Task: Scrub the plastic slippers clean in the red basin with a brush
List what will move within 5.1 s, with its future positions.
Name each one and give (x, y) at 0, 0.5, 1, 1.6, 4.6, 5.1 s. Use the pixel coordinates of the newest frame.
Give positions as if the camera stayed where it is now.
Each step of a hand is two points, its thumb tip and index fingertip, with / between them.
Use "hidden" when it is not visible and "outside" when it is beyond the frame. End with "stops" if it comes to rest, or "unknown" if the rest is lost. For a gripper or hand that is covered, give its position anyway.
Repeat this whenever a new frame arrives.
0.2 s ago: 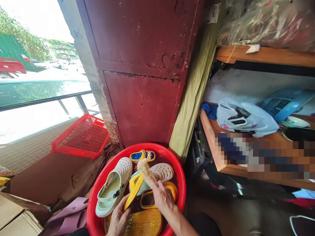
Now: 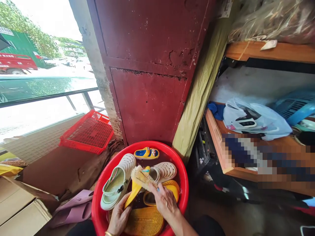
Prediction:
scrubbing brush with blue handle: (144, 180) (154, 178) (159, 175) (143, 190) hidden hidden
small yellow slipper with teal insole: (135, 189) (144, 205) (144, 201) (140, 202) (153, 187) (153, 187)
left hand: (131, 206)/(134, 195) (139, 213)/(139, 204) (140, 204)/(137, 207) (134, 210)/(136, 200) (147, 155)/(147, 155) unknown
right hand: (158, 198)/(147, 186) (163, 192)/(157, 183) (167, 192)/(160, 183) (161, 203)/(151, 190) unknown

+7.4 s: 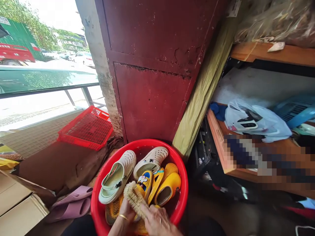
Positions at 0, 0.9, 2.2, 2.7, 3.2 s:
scrubbing brush with blue handle: (136, 200) (163, 175) (164, 181) (158, 179) (152, 177)
small yellow slipper with blue insole: (143, 186) (148, 198) (152, 204) (155, 199) (145, 181)
left hand: (137, 185)/(140, 188) (157, 211)/(156, 219) (148, 208)/(148, 208) (155, 219)/(151, 191) (147, 194)/(140, 174)
right hand: (152, 213)/(142, 199) (169, 192)/(164, 181) (160, 191)/(165, 178) unknown

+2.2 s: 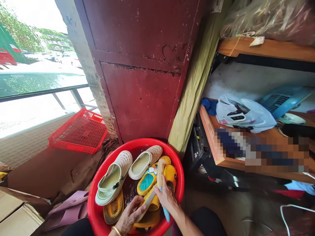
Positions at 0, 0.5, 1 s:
scrubbing brush with blue handle: (160, 178) (155, 177) (148, 176)
small yellow slipper with blue insole: (149, 202) (151, 197) (141, 180)
left hand: (145, 206)/(145, 206) (152, 215)/(147, 189) (143, 193)/(135, 174)

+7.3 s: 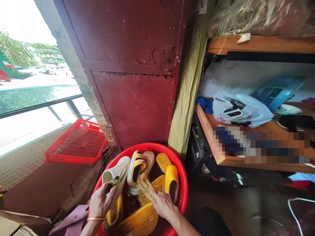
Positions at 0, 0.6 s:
white clog with heel strap: (116, 177) (133, 175)
left hand: (113, 188)/(113, 187) (127, 200)/(129, 195)

